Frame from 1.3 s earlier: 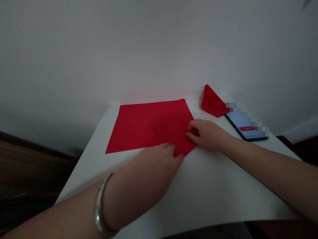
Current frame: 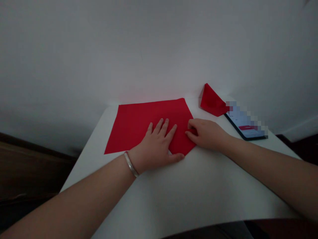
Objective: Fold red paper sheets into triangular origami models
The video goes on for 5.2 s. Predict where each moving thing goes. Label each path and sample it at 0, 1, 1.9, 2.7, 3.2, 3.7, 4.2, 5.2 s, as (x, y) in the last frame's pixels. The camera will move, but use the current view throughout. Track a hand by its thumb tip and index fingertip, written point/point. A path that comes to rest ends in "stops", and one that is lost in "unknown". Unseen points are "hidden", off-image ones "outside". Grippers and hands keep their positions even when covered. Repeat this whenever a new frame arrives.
left hand: (184, 156)/(176, 126) (184, 160)/(184, 129) (183, 160)/(183, 127) (184, 160)/(184, 126) unknown
right hand: (188, 132)/(193, 133) (189, 134)/(186, 134) (202, 148)/(199, 151) (209, 142)/(208, 147) (197, 153)/(192, 143) (208, 143)/(212, 150) (191, 131)/(201, 119) (184, 135)/(188, 114)

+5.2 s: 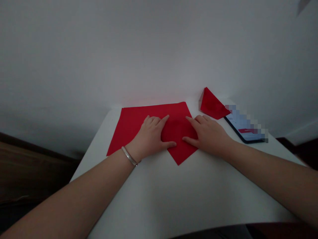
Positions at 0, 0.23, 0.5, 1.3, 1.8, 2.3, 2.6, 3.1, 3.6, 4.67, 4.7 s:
left hand: (175, 143)/(168, 116) (171, 134)/(175, 113) (167, 125)/(159, 101) (161, 119)/(157, 108) (159, 123)/(157, 109) (160, 128)/(158, 113) (162, 129)/(167, 122) (164, 131)/(167, 124) (176, 147)/(170, 125) (175, 144)/(177, 133) (177, 149)/(179, 135)
right hand: (183, 137)/(187, 117) (183, 138)/(186, 117) (187, 132)/(185, 123) (190, 122)/(187, 116) (191, 123)/(193, 124) (191, 125)/(194, 132) (191, 131)/(187, 121) (190, 131)/(185, 125) (185, 139)/(183, 131) (194, 129)/(186, 129) (194, 130)/(186, 129)

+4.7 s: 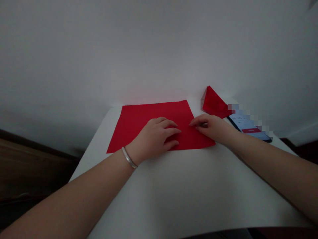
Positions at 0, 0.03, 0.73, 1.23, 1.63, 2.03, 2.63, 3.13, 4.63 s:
left hand: (178, 143)/(181, 131) (180, 147)/(182, 133) (182, 150)/(183, 139) (182, 146)/(181, 138) (180, 145)/(180, 137) (178, 144)/(179, 136) (176, 147)/(180, 134) (179, 150)/(179, 136) (182, 143)/(185, 129)
right hand: (197, 128)/(190, 127) (198, 128)/(190, 127) (196, 127)/(191, 124) (190, 139)/(187, 134) (188, 143)/(185, 141) (187, 145)/(184, 142) (191, 148)/(182, 135) (207, 143)/(195, 129) (193, 147)/(186, 131)

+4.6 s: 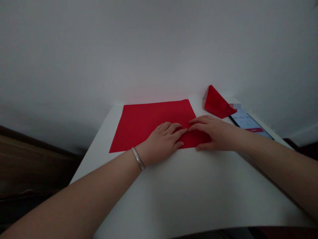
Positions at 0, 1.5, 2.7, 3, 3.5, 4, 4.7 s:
partly folded red paper: (188, 137) (185, 133) (181, 138) stops
left hand: (184, 142)/(187, 128) (182, 140)/(179, 136) (171, 135)/(166, 136) (169, 134)/(164, 136) (168, 137)/(162, 138) stops
right hand: (196, 146)/(188, 131) (196, 135)/(193, 137) (188, 134)/(186, 138) (187, 131)/(185, 135) (184, 137)/(185, 134) (202, 134)/(196, 133) (192, 135)/(187, 132)

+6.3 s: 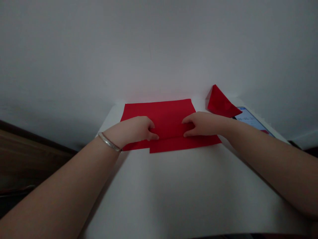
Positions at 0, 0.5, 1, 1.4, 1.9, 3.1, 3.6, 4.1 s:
left hand: (157, 138)/(149, 139) (158, 138)/(148, 139) (158, 138)/(148, 140) (158, 139)/(148, 140) (156, 137)/(153, 125) (178, 147)/(178, 129) stops
right hand: (184, 135)/(184, 131) (181, 133)/(190, 131) (183, 135)/(193, 132) (183, 135)/(194, 133) (183, 134)/(193, 132) (195, 127)/(202, 125) (200, 128)/(209, 126) (209, 124)/(208, 124)

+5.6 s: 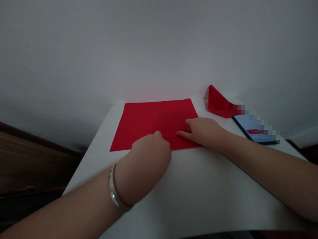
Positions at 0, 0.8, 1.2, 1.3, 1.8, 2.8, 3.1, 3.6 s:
partly folded red paper: (180, 138) (180, 139) (182, 142) (181, 142) (177, 144) stops
left hand: (168, 149)/(161, 153) (188, 168)/(172, 137) (182, 165)/(159, 144) (180, 164)/(157, 147) (172, 162)/(152, 164) (163, 144)/(156, 146) (172, 140)/(167, 121) (167, 134)/(162, 108)
right hand: (177, 133)/(190, 131) (182, 137)/(195, 133) (194, 140)/(208, 137) (196, 140)/(210, 137) (206, 139)/(218, 140) (212, 142)/(217, 139) (204, 136)/(211, 134) (203, 133)/(206, 132)

